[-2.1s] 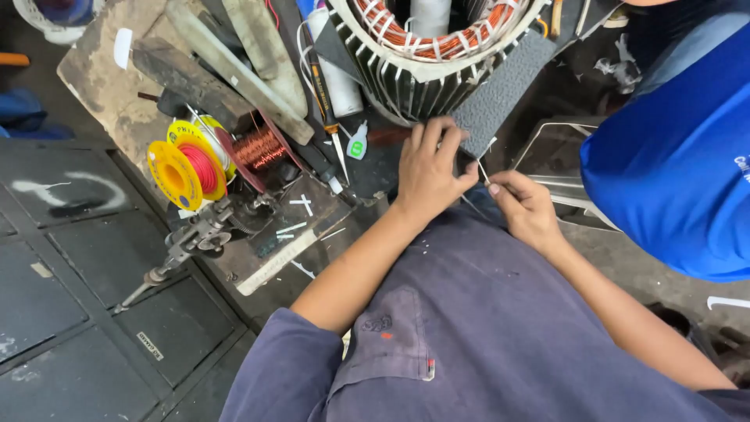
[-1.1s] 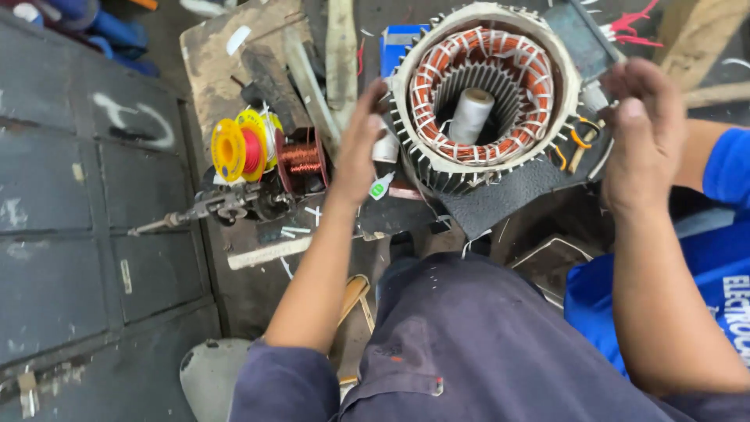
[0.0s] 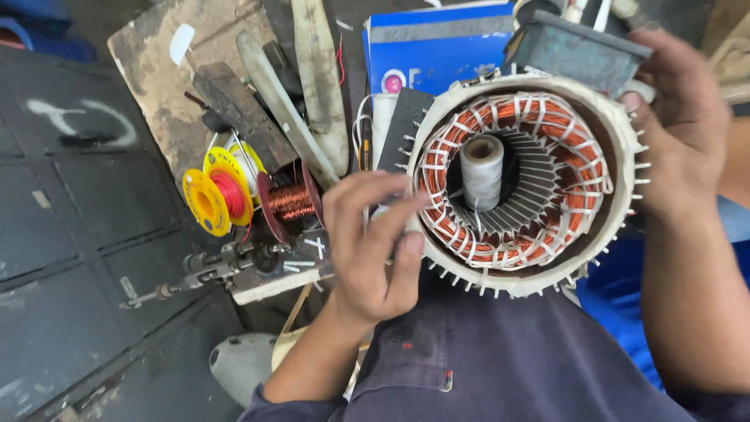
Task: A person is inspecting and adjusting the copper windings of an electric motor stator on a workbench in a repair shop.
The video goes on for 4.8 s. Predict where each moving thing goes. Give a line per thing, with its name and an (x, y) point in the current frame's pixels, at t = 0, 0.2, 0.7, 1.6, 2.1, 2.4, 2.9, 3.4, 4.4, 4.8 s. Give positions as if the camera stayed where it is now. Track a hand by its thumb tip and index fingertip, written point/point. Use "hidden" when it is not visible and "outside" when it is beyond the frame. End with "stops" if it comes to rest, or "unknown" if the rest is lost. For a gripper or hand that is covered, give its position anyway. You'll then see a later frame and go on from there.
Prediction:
electric motor stator with copper windings: (524, 182) (524, 172) (515, 177) (515, 180) (526, 172) (519, 217) (530, 212) (518, 214) (511, 221) (522, 221)
white lacing cord: (477, 220) (477, 220) (477, 220) (477, 220) (477, 220) (477, 220) hidden hidden (429, 298) (454, 293)
white thread spool: (482, 171) (482, 171) (482, 171) (482, 171) (494, 176) (484, 203) (479, 212) stops
dark textured mat: (404, 129) (404, 129) (404, 129) (416, 113) (433, 114) (443, 114) (439, 121) (418, 129) stops
left hand: (414, 235)/(426, 197) (451, 253)/(472, 228) (480, 310)/(468, 269) (382, 192)/(393, 149) (407, 121)/(434, 99) (417, 147)/(427, 152) (402, 164)/(420, 153) (408, 308)/(404, 280) (402, 304)/(409, 295) (443, 267)/(436, 272)
right hand: (625, 94)/(642, 41) (668, 88)/(667, 35) (703, 121)/(682, 86) (669, 79)/(655, 112) (727, 149)/(689, 187) (707, 189)/(680, 230) (699, 184)/(674, 124) (562, 285)/(561, 247) (482, 294)/(469, 279) (495, 278)/(482, 260)

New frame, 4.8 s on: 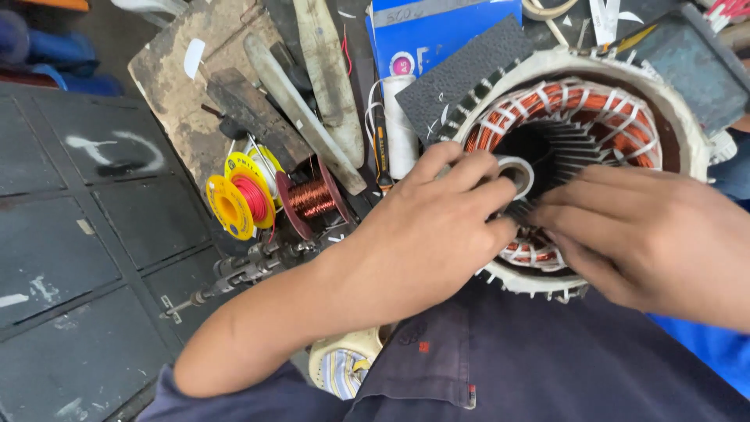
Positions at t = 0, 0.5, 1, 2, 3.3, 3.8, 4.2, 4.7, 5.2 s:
electric motor stator with copper windings: (574, 170) (583, 156) (577, 147) (575, 155) (566, 155) (555, 159) (555, 159) (555, 159) (565, 150)
white lacing cord: (505, 264) (530, 267) (550, 269) (574, 204) hidden outside outside (594, 286) (583, 291)
left hand: (490, 229)/(481, 237) (509, 181)/(525, 171) (496, 193)/(511, 178) (531, 268)/(522, 258) (534, 315)/(547, 253) (665, 282)/(683, 289) outside outside (534, 236)/(550, 228)
right hand: (550, 236)/(532, 220) (649, 167)/(604, 180) (557, 249)/(594, 247) (577, 217)/(569, 188) unknown

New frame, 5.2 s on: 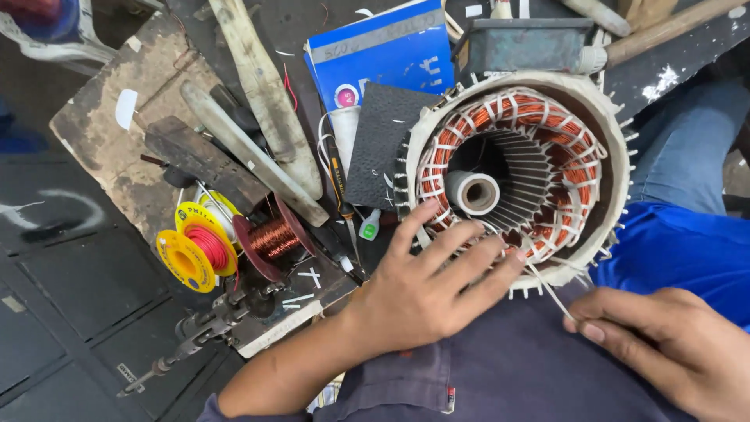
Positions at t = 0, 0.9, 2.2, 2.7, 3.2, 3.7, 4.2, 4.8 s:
electric motor stator with copper windings: (516, 178) (516, 188) (512, 179) (508, 173) (512, 181) (507, 178) (512, 173) (508, 158)
white lacing cord: (551, 293) (514, 165) (525, 180) (576, 266) (560, 316) (543, 315) (573, 339) (541, 289)
left hand: (503, 268)/(516, 257) (480, 207)/(476, 233) (521, 225)/(518, 218) (526, 252)/(526, 244) (519, 265)/(531, 250) (532, 268)/(517, 266) (517, 259)/(490, 272) (516, 265)/(491, 257)
right hand: (588, 333)/(566, 336) (541, 106)/(534, 117) (547, 139)/(551, 124) (670, 274)/(607, 243) (619, 411)/(603, 385) (598, 417)/(568, 383) (611, 301)/(581, 274) (525, 255)/(539, 246)

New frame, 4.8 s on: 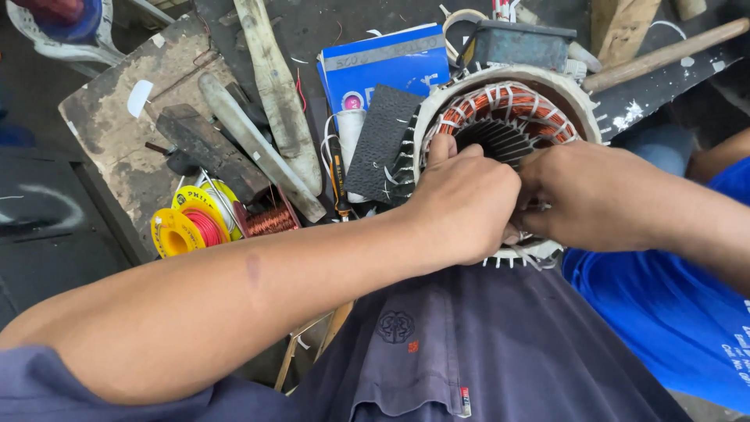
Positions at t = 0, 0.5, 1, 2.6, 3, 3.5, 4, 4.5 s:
white lacing cord: (533, 260) (540, 264) (535, 265) (576, 197) (541, 212) (578, 153) (524, 149) (515, 138)
left hand: (511, 235)/(489, 228) (515, 234)/(491, 227) (521, 235)/(498, 222) (474, 216)/(486, 228) (495, 217)/(500, 232) (488, 224)/(495, 228) (533, 216)/(516, 220) (538, 213)/(511, 210)
right hand: (520, 225)/(531, 219) (543, 191)/(555, 201) (529, 207)/(549, 208) (630, 183)/(660, 175) (539, 196)/(550, 190) (537, 207)/(593, 201) (506, 75)/(582, 70) (477, 69)/(555, 56)

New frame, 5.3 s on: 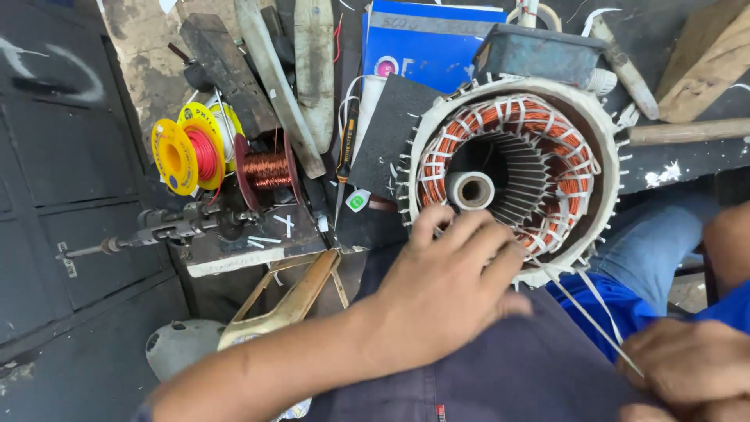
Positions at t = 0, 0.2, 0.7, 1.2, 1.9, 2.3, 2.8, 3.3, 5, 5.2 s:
white lacing cord: (592, 319) (582, 330) (583, 334) (535, 260) (590, 287) (522, 200) (498, 290) (509, 203) hidden (677, 312)
left hand: (540, 309)/(511, 256) (503, 260)/(523, 248) (498, 277)/(528, 261) (489, 273)/(523, 262) (464, 268)/(493, 272) (471, 266)/(499, 269) (474, 270)/(505, 267) (455, 264)/(500, 267) (464, 259)/(495, 266) (463, 259)/(498, 264)
right hand: (602, 408)/(685, 412) (598, 395)/outside (595, 401)/outside (518, 229)/(551, 229) (688, 316)/(655, 328) (663, 227)/(667, 198) (503, 300)/(504, 303) (578, 247)/(594, 206) unknown

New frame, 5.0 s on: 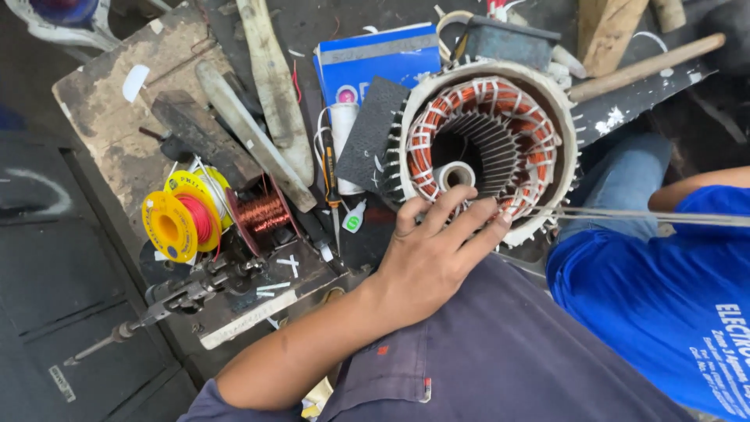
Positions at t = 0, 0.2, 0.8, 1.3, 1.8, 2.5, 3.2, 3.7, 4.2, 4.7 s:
electric motor stator with copper windings: (487, 152) (487, 153) (489, 159) (488, 159) (489, 156) (494, 165) (508, 163) (512, 163) (494, 159) (488, 160)
white lacing cord: hidden (649, 177) (515, 213) (512, 213) (491, 184) (488, 187) (584, 269) (596, 274) (582, 263) (564, 249)
left hand: (471, 229)/(500, 225) (470, 228)/(501, 223) (472, 238)/(501, 233) (475, 235)/(499, 232) (480, 234)/(500, 231) (502, 241)/(508, 236) (514, 227)/(487, 237) (531, 232)/(501, 235) (508, 228)/(481, 231) (508, 226)/(480, 223)

